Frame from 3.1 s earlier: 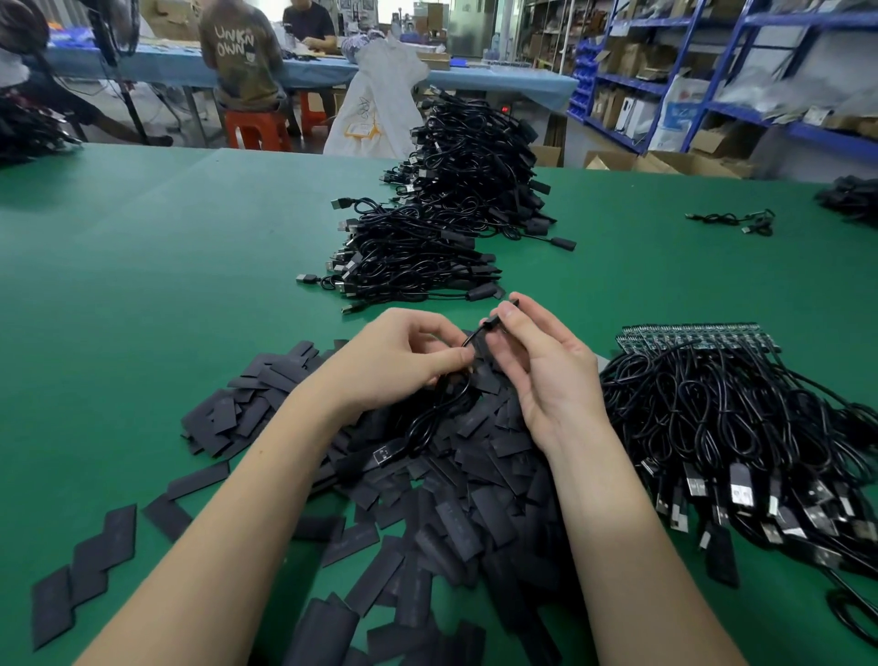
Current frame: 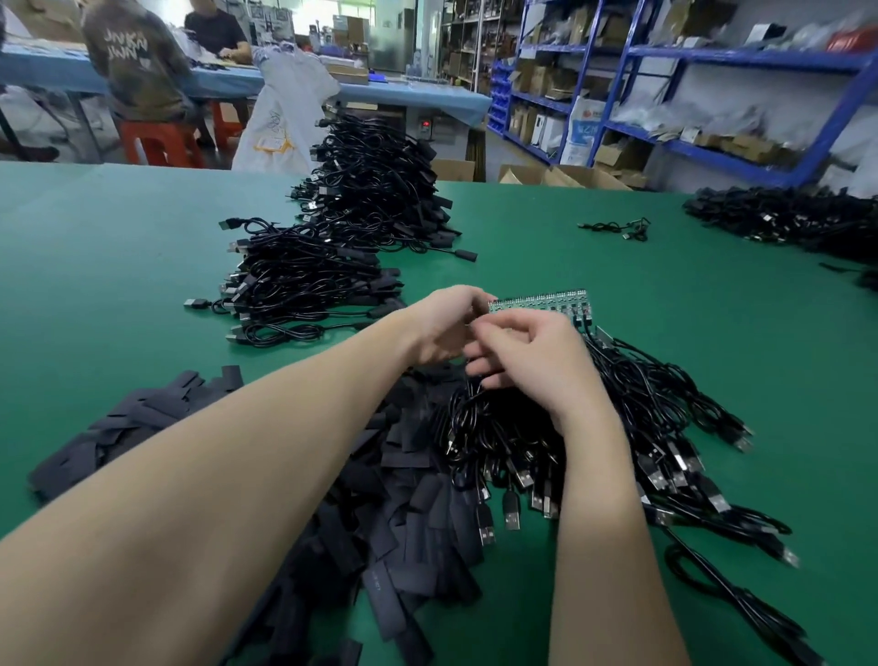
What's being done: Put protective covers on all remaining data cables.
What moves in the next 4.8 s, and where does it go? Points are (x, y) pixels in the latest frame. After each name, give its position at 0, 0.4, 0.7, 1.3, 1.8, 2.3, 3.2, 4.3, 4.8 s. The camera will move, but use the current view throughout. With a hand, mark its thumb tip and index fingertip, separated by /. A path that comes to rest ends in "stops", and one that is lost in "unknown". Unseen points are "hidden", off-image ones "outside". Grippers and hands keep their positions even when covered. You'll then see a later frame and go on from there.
circuit board strip with black USB cables: (519, 398) (525, 387) (530, 381) (520, 373) (494, 366) (485, 368) (418, 368) (304, 421) (286, 424)
left hand: (487, 317)/(496, 318) (521, 306)/(532, 301) (512, 309)/(529, 302) (507, 270)/(514, 305) (465, 286)/(470, 301) (440, 272)/(441, 284) (427, 313)/(444, 331) (284, 332)/(270, 350) (224, 344)/(236, 349)

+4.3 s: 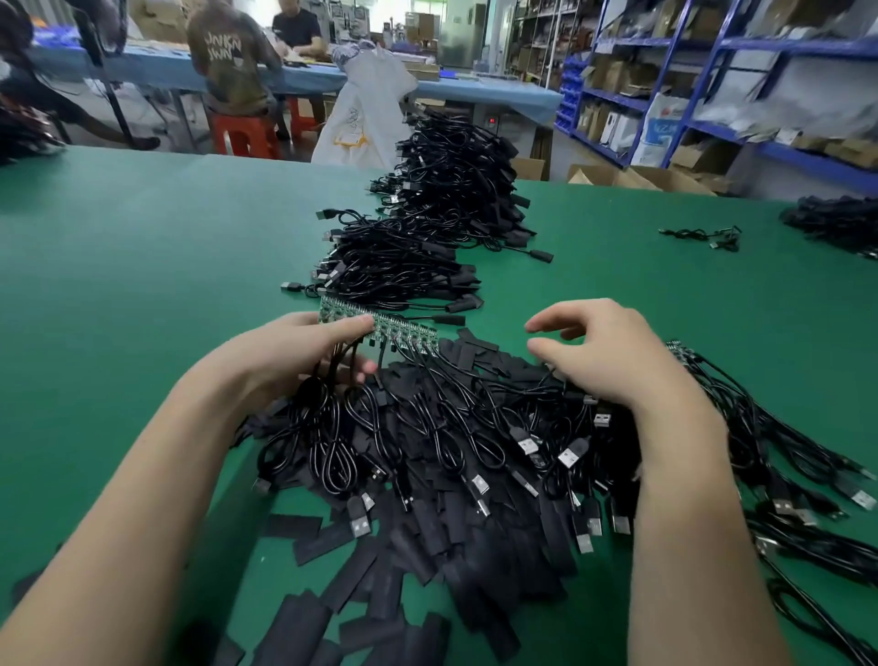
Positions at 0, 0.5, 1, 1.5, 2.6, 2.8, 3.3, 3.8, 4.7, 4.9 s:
circuit board strip with black USB cables: (398, 405) (383, 406) (349, 413) (313, 425) (335, 446) (338, 447) stops
black USB cable with small circuit board: hidden hidden hidden hidden (353, 466) (356, 467) (371, 461) (398, 451) stops
black protective cover: hidden hidden hidden hidden hidden hidden hidden hidden (461, 358) (479, 306)
left hand: (383, 320)/(361, 335) (324, 326)/(332, 332) (297, 337)/(298, 337) (287, 337)/(290, 343) (412, 267)/(380, 330) (410, 265)/(381, 331) (406, 277)/(403, 311) (423, 342)/(419, 346) (428, 344)/(423, 342) (440, 343)/(437, 338)
right hand: (529, 339)/(521, 329) (455, 345)/(455, 364) (402, 323)/(427, 359) (362, 376)/(361, 397) (385, 348)/(394, 348) (384, 348)/(393, 347) (426, 326)/(433, 319) (436, 428)/(432, 401) (449, 376)/(453, 358) (474, 319)/(472, 302)

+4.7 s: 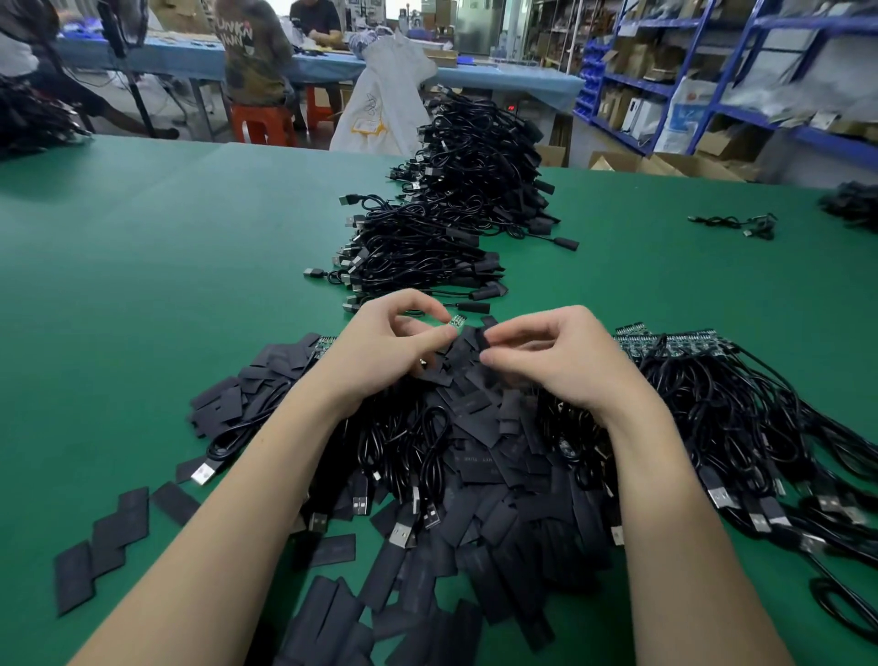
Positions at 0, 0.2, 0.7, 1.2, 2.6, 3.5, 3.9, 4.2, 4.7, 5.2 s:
black USB cable with small circuit board: (425, 437) (429, 436) (422, 436) (421, 437) (384, 415) (385, 412) (383, 408) (393, 402) (405, 290) (420, 293)
black protective cover: (491, 343) (512, 290) (500, 286) (507, 288) (490, 305) (485, 298) (488, 296) (506, 295) (498, 234) (491, 308)
left hand: (457, 329)/(451, 327) (470, 328)/(467, 323) (474, 316)/(478, 311) (470, 316)/(475, 314) (464, 334)/(461, 325) (470, 327)/(467, 313) (469, 318)/(465, 314) (462, 329)/(459, 339) (432, 227)/(440, 239) (445, 305)/(454, 272)
right hand: (479, 362)/(483, 343) (507, 303)/(504, 286) (496, 295)/(491, 281) (501, 299)/(494, 281) (487, 316)/(478, 301) (485, 299)/(489, 273) (486, 298)/(492, 276) (507, 293)/(513, 275) (502, 329)/(494, 325) (461, 357)/(470, 332)

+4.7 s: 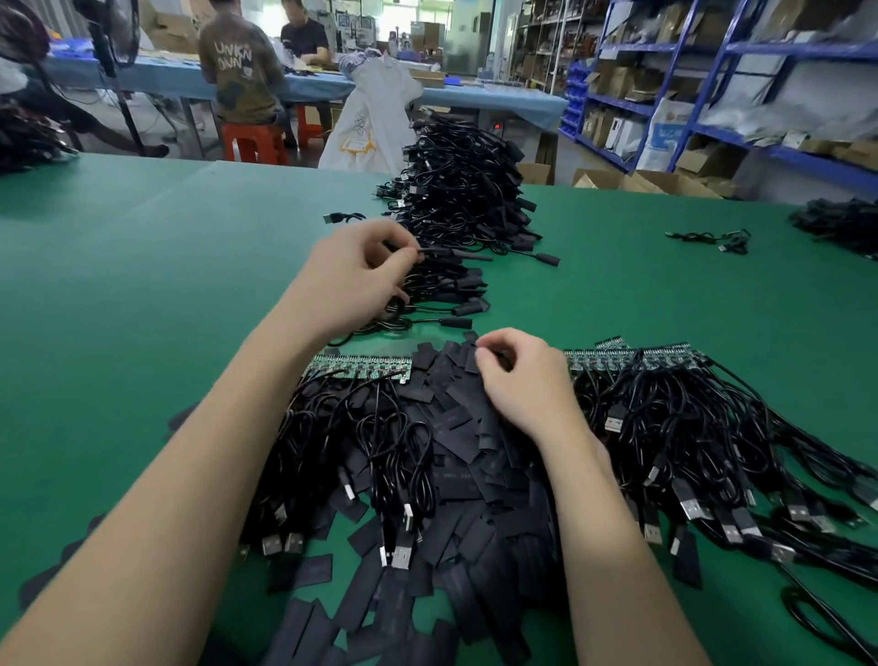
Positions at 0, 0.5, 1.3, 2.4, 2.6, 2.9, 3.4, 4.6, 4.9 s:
circuit board strip with black USB cables: (343, 446) (343, 446) (343, 446) (362, 449) (358, 445) (354, 452) stops
black USB cable with small circuit board: (384, 309) (402, 310) (403, 293) hidden hidden hidden hidden hidden hidden
black protective cover: (469, 255) (470, 324) (463, 319) (463, 319) (463, 319) (463, 319) (463, 319) hidden hidden
black USB cable with small circuit board: hidden hidden hidden (415, 476) (410, 478) (382, 446) (359, 421) stops
left hand: (409, 248)/(417, 259) (427, 321)/(436, 289) (420, 313)/(419, 319) (414, 285)/(373, 339) (411, 276)/(379, 337) (400, 295)/(387, 325) (421, 331)/(420, 332) (442, 342)/(441, 340) (441, 342)/(442, 339)
right hand: (481, 345)/(473, 341) (442, 373)/(451, 348) (449, 377)/(457, 383) (396, 347)/(405, 344) (400, 340)/(402, 337) (440, 325)/(450, 321) (426, 410)/(439, 400) (446, 341)/(454, 330) (454, 340)/(459, 328)

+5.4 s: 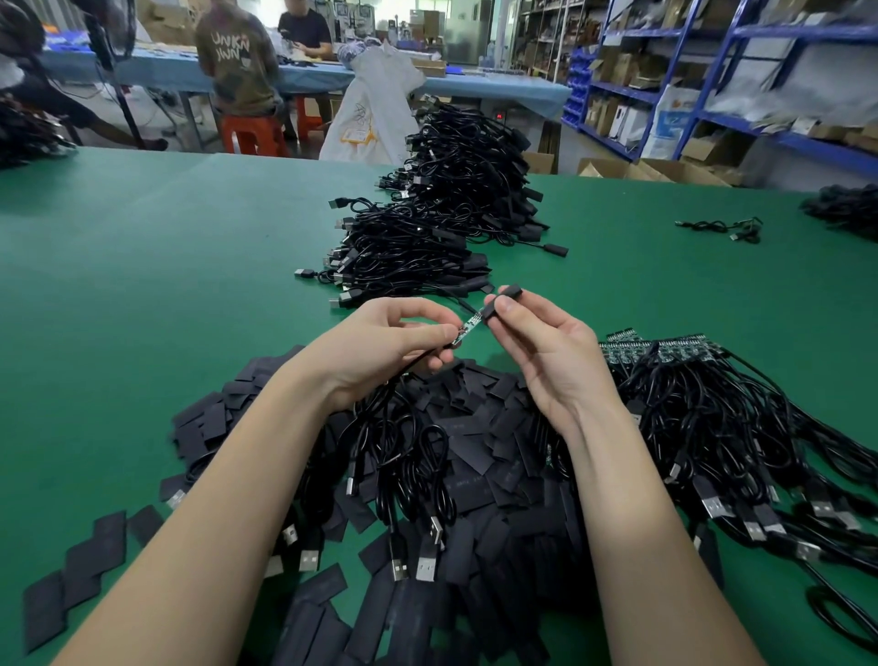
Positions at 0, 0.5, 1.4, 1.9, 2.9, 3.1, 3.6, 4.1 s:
black USB cable with small circuit board: (373, 419) (371, 420) (371, 406) (375, 409) (377, 396) (375, 397) (375, 296) (406, 282)
black protective cover: (501, 302) (490, 308) (491, 308) (483, 308) (478, 307) (477, 310) (471, 237) (466, 290)
left hand: (453, 339)/(459, 334) (454, 334)/(461, 331) (469, 325)/(456, 326) (463, 336)/(456, 324) (465, 329)/(455, 323) (467, 328)/(457, 334) (458, 254)/(448, 258) (444, 288)/(449, 285)
right hand: (496, 307)/(496, 295) (490, 314)/(483, 301) (488, 309)/(486, 302) (479, 312)/(479, 306) (479, 303)/(483, 285) (476, 304)/(481, 290) (517, 287)/(507, 281) (519, 287)/(505, 286)

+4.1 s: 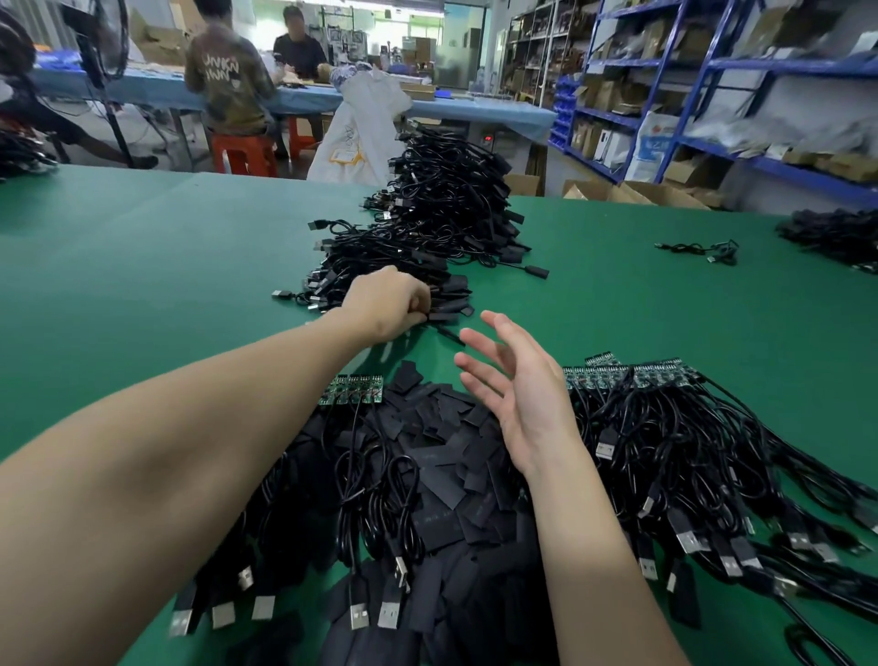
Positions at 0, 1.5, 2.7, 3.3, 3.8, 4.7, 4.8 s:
black USB cable with small circuit board: hidden (405, 499) (412, 502) (409, 473) stops
left hand: (423, 311)/(428, 308) (378, 336)/(355, 368) (388, 290)/(373, 365) (393, 363)/(391, 361) stops
right hand: (492, 314)/(479, 311) (412, 345)/(413, 350) (397, 361)/(399, 350) (430, 431)/(431, 412) (439, 383)/(448, 378) (408, 437)/(408, 417) (409, 436)/(409, 419)

